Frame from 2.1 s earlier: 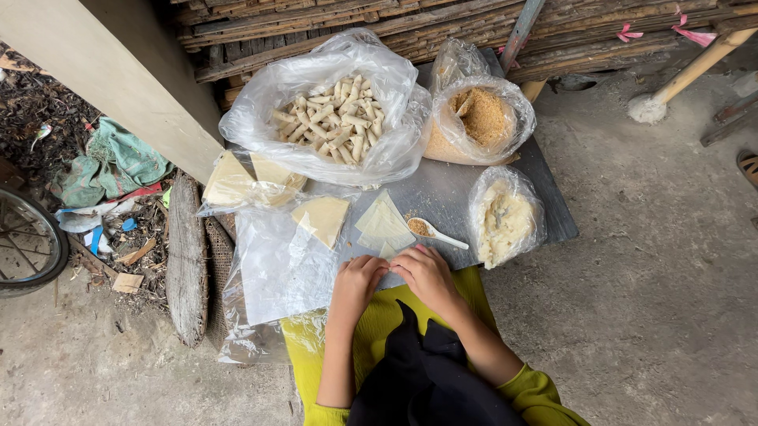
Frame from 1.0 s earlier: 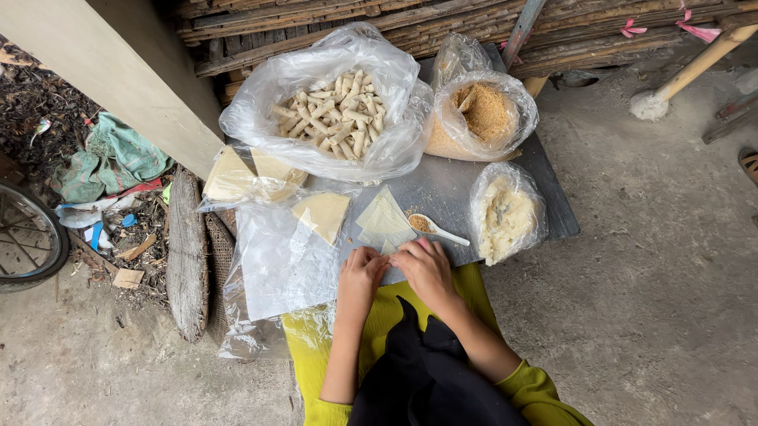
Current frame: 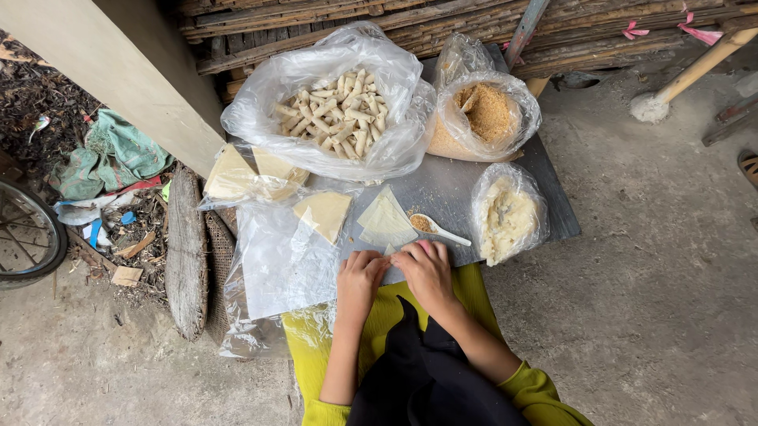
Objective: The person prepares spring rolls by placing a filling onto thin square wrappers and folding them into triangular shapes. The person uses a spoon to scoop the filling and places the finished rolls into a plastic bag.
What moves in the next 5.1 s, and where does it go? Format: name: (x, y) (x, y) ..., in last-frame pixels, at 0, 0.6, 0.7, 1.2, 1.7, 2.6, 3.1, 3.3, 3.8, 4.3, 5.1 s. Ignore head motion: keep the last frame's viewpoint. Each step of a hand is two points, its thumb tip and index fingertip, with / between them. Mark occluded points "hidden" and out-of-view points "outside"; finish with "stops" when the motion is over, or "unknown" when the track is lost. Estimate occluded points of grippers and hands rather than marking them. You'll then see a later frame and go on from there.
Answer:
white plastic spoon: (436, 228) (436, 228) (436, 228) (436, 228) (436, 228) (429, 227) (436, 231) (439, 230) (413, 246) (392, 259) (405, 245)
thin spring roll wrapper: (385, 217) (385, 217) (385, 217) (385, 217) (385, 217) (385, 217) (386, 219) (384, 220) (387, 256) (379, 261) (385, 258)
left hand: (387, 265)/(385, 258) (389, 266)/(386, 258) (388, 265)/(386, 256) (387, 262)/(385, 251) (389, 254)/(391, 238) (381, 246)/(377, 242) (376, 243)/(376, 238) (378, 240)/(376, 237) (376, 275)/(377, 267) (371, 279)/(368, 275) (375, 278)/(372, 267)
right hand: (396, 262)/(394, 254) (396, 265)/(396, 256) (396, 266)/(397, 254) (397, 258)/(394, 249) (415, 249)/(416, 231) (437, 235)/(444, 216) (448, 241)/(451, 232) (451, 244)/(454, 233) (429, 258)/(429, 246) (408, 266)/(406, 254) (420, 257)/(421, 246)

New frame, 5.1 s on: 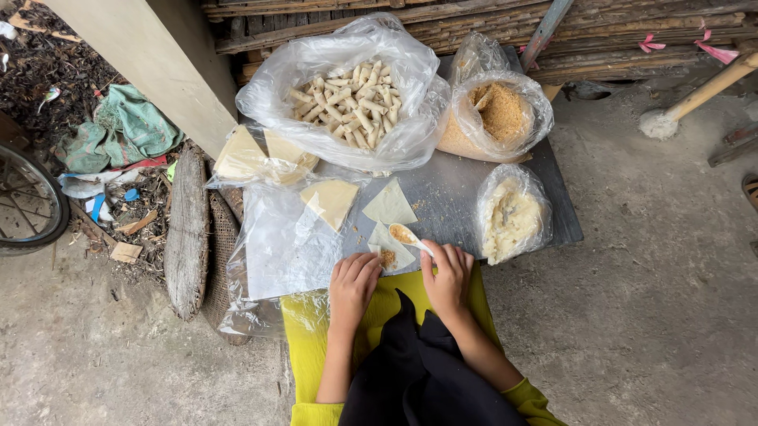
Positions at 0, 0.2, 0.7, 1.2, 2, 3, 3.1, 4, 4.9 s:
white plastic spoon: (410, 238) (430, 222) (422, 220) stops
thin spring roll wrapper: (388, 250) (390, 249) (391, 249) (388, 249) (386, 248) (381, 241) (382, 240) (381, 239) (380, 234)
left hand: (378, 269)/(376, 257) (378, 269)/(376, 251) (375, 272)/(379, 255) (377, 272)/(379, 260) (378, 268)/(377, 261) (373, 250)/(378, 243) (375, 253)/(379, 245) (378, 252)/(376, 246) (378, 246)/(375, 241)
right hand: (423, 251)/(425, 241) (433, 244)/(445, 228) (411, 261)/(419, 247) (404, 259)/(408, 253) (400, 259)/(403, 250) (386, 244)/(391, 241) (387, 243)/(391, 241) (387, 249)/(387, 244) (387, 245)/(386, 235)

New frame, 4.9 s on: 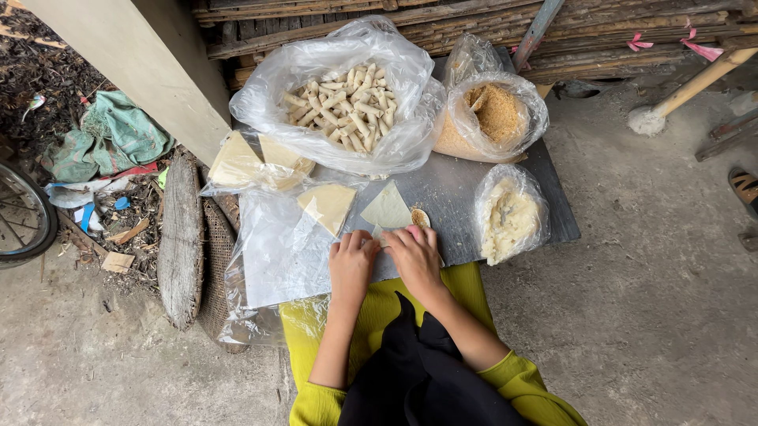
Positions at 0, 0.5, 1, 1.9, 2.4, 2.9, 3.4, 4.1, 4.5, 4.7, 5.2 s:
white plastic spoon: (420, 219) (420, 219) (420, 219) (420, 219) (420, 219) (420, 219) (426, 228) (529, 126) (505, 111) (517, 119) (451, 216)
thin spring roll wrapper: (379, 237) (379, 237) (380, 244) (384, 247) (389, 236) (377, 145) stops
thin spring roll wrapper: (386, 208) (386, 208) (386, 208) (386, 208) (386, 208) (386, 208) (392, 205) (391, 205) (400, 207) (400, 226) (394, 251)
left hand: (377, 249)/(374, 243) (376, 245)/(375, 238) (378, 251)/(377, 243) (382, 259)/(380, 245) (383, 249)/(381, 224) (372, 232)/(376, 215) (378, 224)/(382, 211) (385, 224)/(383, 221) (390, 208)/(389, 205) (396, 228)/(392, 225) (390, 275)/(388, 270)
right hand: (386, 247)/(385, 238) (387, 245)/(384, 234) (391, 247)/(385, 240) (390, 252)/(387, 240) (395, 244)/(396, 230) (394, 174)/(402, 143) (435, 249)/(444, 234) (541, 143)/(546, 140) (510, 117)/(522, 112) (527, 132)/(532, 131) (471, 231)/(471, 221)

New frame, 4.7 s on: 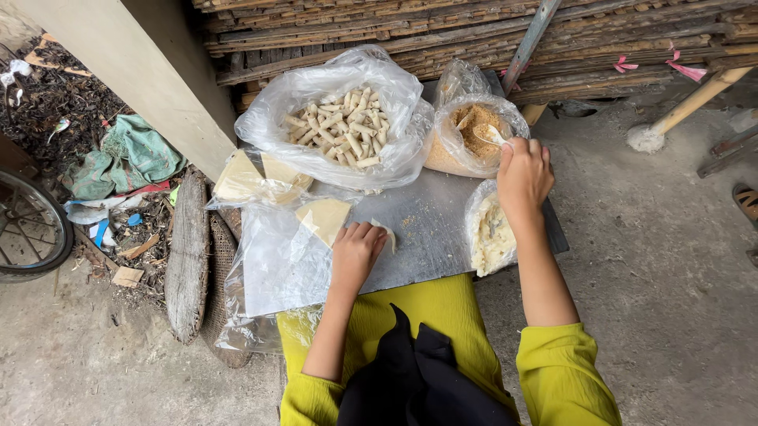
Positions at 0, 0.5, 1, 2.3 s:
white plastic spoon: (494, 135) (432, 225) (387, 265) (490, 151)
thin spring roll wrapper: (385, 234) (380, 259) (372, 263) (375, 263)
left hand: (384, 238)/(380, 235) (378, 283)/(376, 278) (366, 286)/(365, 279) (364, 287)/(362, 281)
right hand: (506, 147)/(512, 146) (454, 240)/(454, 231) (407, 274)/(403, 262) (521, 158)/(512, 155)

